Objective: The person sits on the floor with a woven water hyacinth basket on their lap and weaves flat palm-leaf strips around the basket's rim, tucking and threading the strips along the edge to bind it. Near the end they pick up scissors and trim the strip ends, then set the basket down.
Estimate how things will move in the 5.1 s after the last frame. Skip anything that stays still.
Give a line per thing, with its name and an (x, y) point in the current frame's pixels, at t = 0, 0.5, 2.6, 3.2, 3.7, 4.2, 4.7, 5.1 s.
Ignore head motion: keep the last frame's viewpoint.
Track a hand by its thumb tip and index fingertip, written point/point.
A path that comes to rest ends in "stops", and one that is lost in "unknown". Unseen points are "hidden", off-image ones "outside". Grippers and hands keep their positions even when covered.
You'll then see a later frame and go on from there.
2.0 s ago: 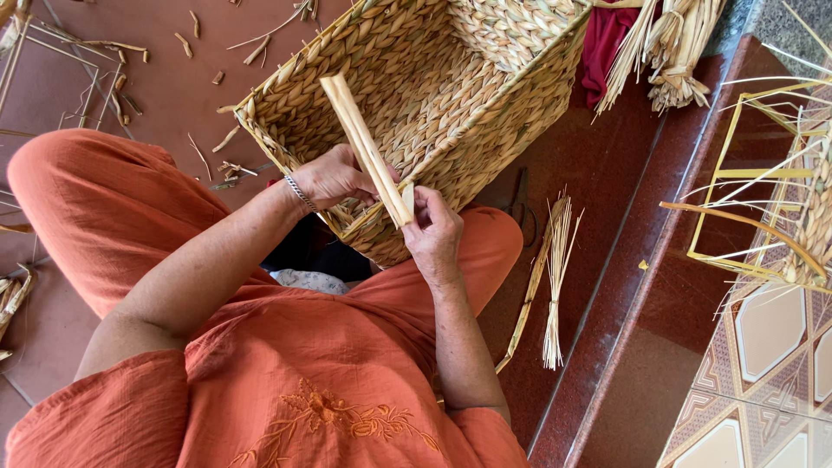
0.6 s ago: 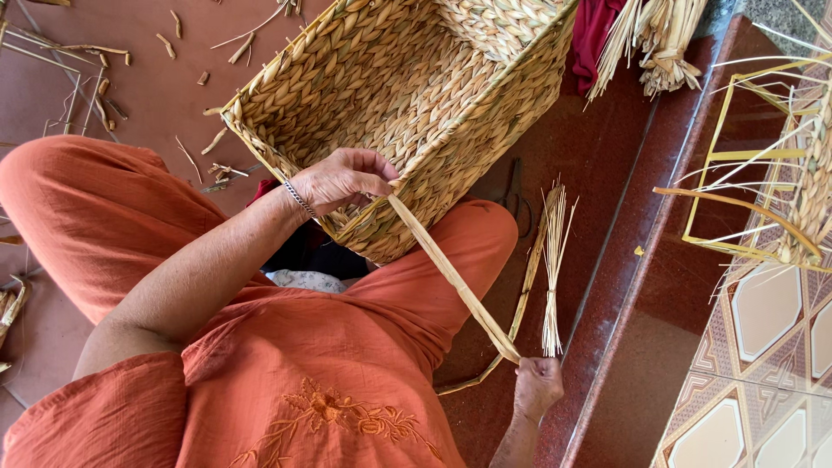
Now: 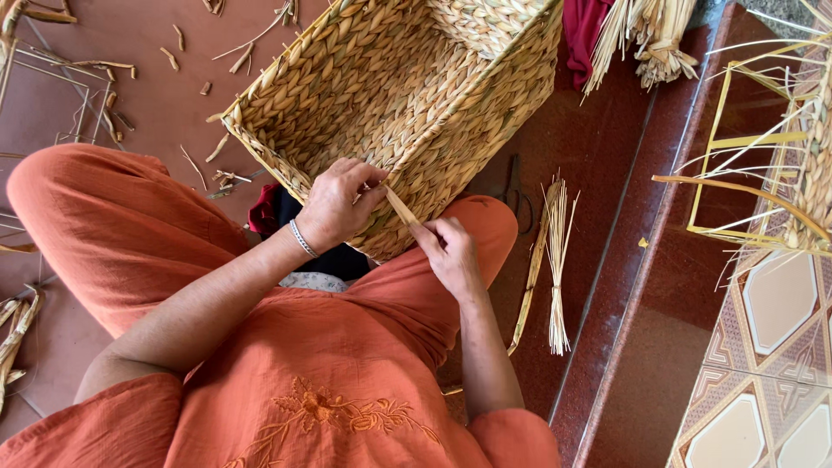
flat pale palm-leaf strip: (407, 216) (399, 248) (289, 95) (285, 95) (351, 137) (382, 132) (360, 144) (416, 223)
left hand: (383, 190)/(381, 177) (386, 196)/(380, 193) outside (255, 68)/(278, 91) (375, 184)/(379, 173) (385, 191)/(382, 175) (385, 185)/(384, 180) (378, 179)/(381, 177)
right hand: (420, 232)/(425, 233) (395, 254)/(403, 269) (391, 197)/(392, 167) (388, 196)/(395, 164) (392, 199)/(397, 163) (390, 199)/(407, 190) (387, 200)/(397, 201) (483, 283)/(483, 281)

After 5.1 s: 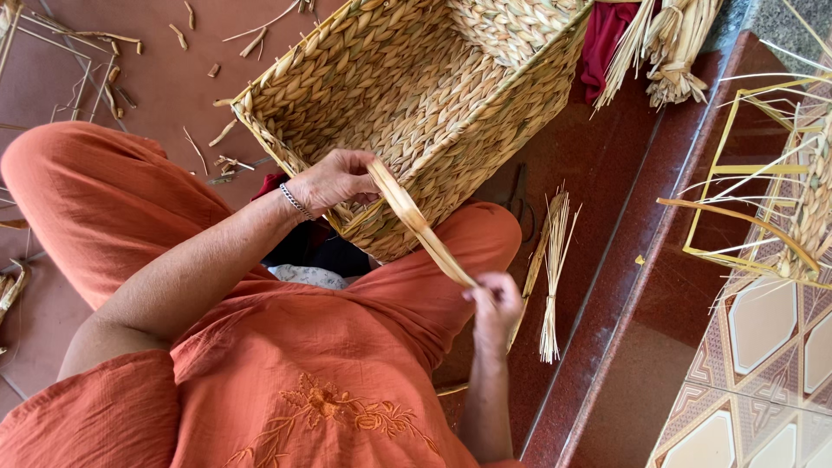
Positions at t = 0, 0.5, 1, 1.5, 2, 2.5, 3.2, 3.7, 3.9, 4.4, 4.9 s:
flat pale palm-leaf strip: (419, 224) (442, 272) (406, 237) (405, 247) (352, 239) (257, 114) (280, 116) (249, 104) (287, 111) (330, 110) (342, 122)
left hand: (385, 178)/(388, 175) (390, 190)/(389, 185) (398, 189)/(385, 181) (393, 200)/(387, 167) (372, 170)/(374, 165) (256, 86)/(264, 88) (180, 37)/outside (135, 15)/(149, 33) (241, 82)/(266, 92) (374, 192)/(378, 178) (379, 197)/(381, 189)
right hand: (480, 287)/(480, 285) (507, 338)/(520, 324) (403, 238)/(410, 249) (402, 257)/(412, 276) (396, 197)/(392, 179) (387, 188)/(386, 175) (385, 208)/(395, 164) (386, 206)/(394, 165) (387, 206)/(395, 166) (387, 206)/(395, 167) (387, 206)/(411, 158)

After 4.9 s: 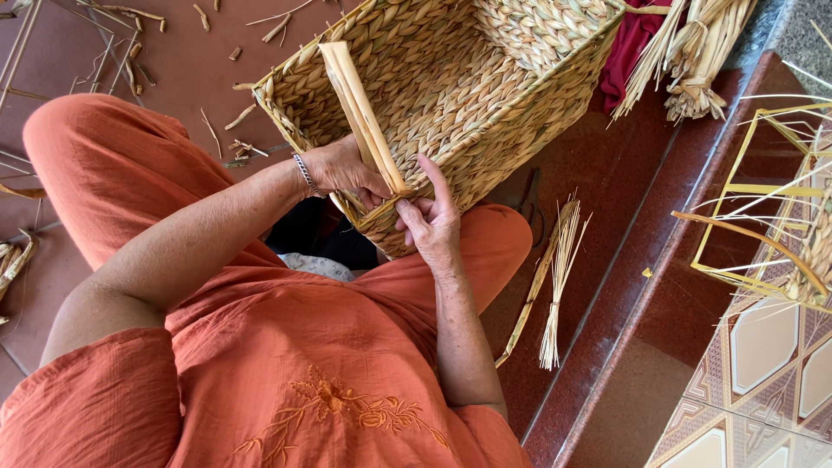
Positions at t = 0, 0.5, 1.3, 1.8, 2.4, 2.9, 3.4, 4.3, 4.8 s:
flat pale palm-leaf strip: (360, 114) (354, 125) (382, 152) (444, 283) (416, 241) (418, 260) (390, 269) (319, 98) (314, 101)
left hand: (392, 192)/(394, 184) (393, 195)/(395, 186) (393, 187)/(398, 185) (391, 196)/(397, 186) (384, 211)/(388, 185) (379, 211)/(376, 203) (386, 215)/(395, 186) (286, 41)/(292, 50) outside
right hand: (400, 201)/(427, 155) (402, 206)/(411, 196) (429, 236)/(430, 238) (498, 363)/(502, 363) (410, 237)/(414, 247) (415, 258)/(418, 280) (392, 257)/(386, 273) (398, 194)/(397, 178) (394, 208)/(401, 177)

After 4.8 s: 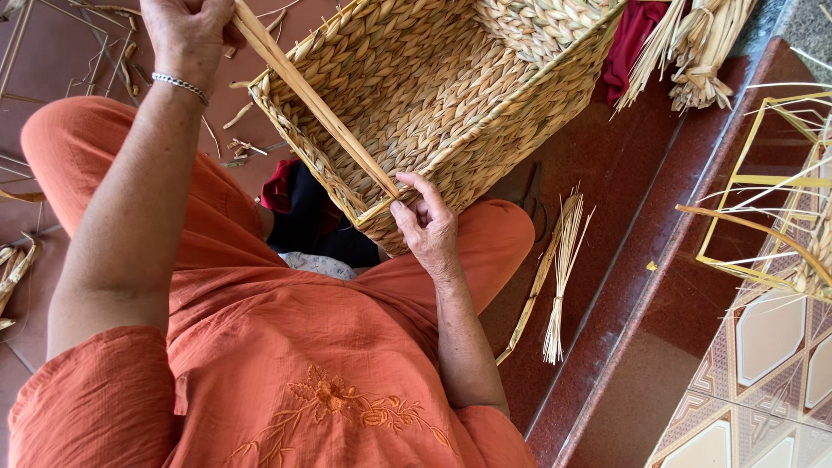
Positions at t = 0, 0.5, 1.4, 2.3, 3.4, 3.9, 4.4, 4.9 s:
flat pale palm-leaf strip: (312, 99) (305, 94) (371, 129) (397, 136) (424, 277) (389, 223) (398, 234) (386, 295)
left hand: outside outside/(242, 10) (395, 196)/(395, 175) (407, 180)/(411, 179) (393, 201)/(384, 196) (378, 201)/(373, 194) (385, 209)/(383, 194) (369, 232)/(380, 202)
right hand: (394, 205)/(401, 174) (396, 207)/(420, 167) (405, 204)/(418, 208) (416, 216)/(424, 222) (439, 270)/(441, 254) (385, 232)/(395, 249) (392, 243)/(401, 259) (403, 205)/(399, 202)

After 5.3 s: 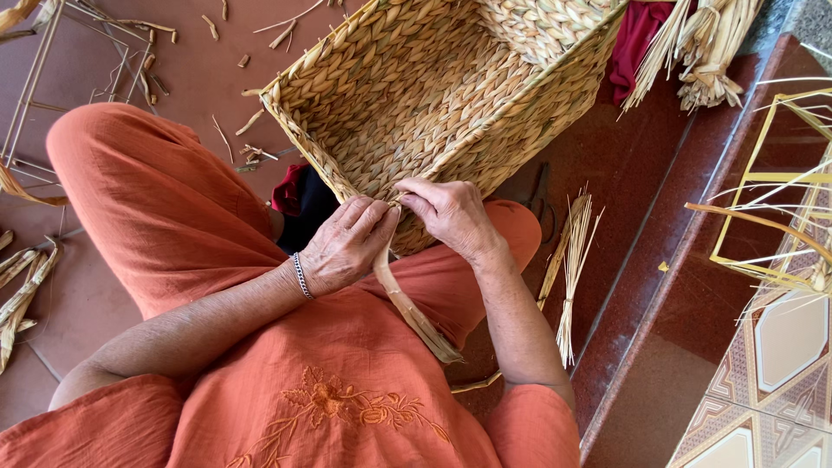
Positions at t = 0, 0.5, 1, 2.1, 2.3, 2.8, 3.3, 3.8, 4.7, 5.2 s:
flat pale palm-leaf strip: (400, 299) (385, 231) (302, 121) (329, 134) (341, 149) (351, 160) (363, 146) (363, 141) (422, 295) (401, 244)
left hand: (382, 243)/(395, 209) (358, 181)/(366, 177) (259, 61)/(256, 55) (319, 126)/(333, 136) (373, 198)/(372, 168) (375, 213)/(382, 186) (382, 213)/(393, 188) (383, 207)/(396, 184) (381, 222)/(388, 192) (370, 217)/(371, 208)
right hand: (401, 201)/(397, 187) (402, 200)/(396, 187) (396, 198)/(396, 185) (391, 231)/(391, 210) (393, 231)/(393, 210) (392, 230)/(392, 210) (390, 232)/(395, 214) (385, 222)/(395, 213) (471, 380)/(473, 381) (399, 243)/(403, 246)

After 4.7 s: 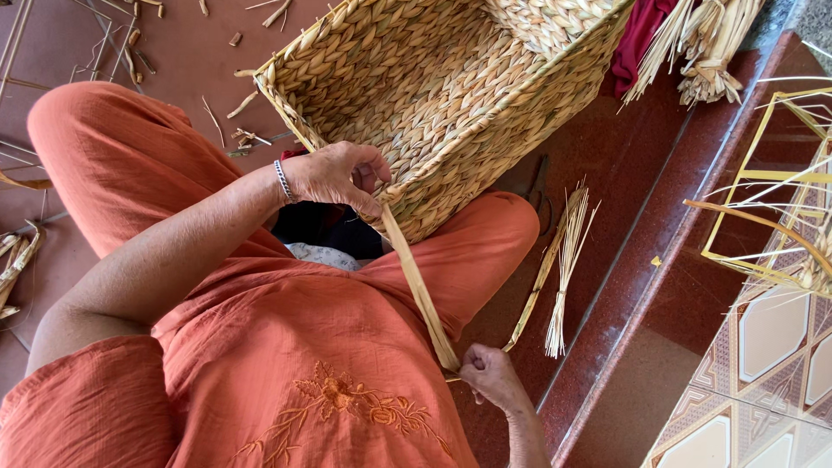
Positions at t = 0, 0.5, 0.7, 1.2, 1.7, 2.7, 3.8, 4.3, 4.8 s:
flat pale palm-leaf strip: (417, 286) (399, 235) (387, 238) (386, 249) (360, 235) (283, 105) (348, 154) (363, 163) (393, 180)
left hand: (378, 212)/(385, 181) (368, 207)/(369, 198) (374, 210)/(372, 205) (375, 215)/(373, 200) (363, 202)/(367, 184) (224, 54)/(157, 11) (360, 183)/(355, 177) (368, 194)/(375, 169) (379, 197)/(387, 170)
right hand: (463, 369)/(465, 370) (396, 234)/(399, 237) (381, 245)/(396, 261) (377, 261)/(391, 277) (393, 198)/(394, 178) (377, 224)/(381, 203) (377, 219)/(381, 203) (375, 220)/(382, 204) (382, 215)/(391, 202)

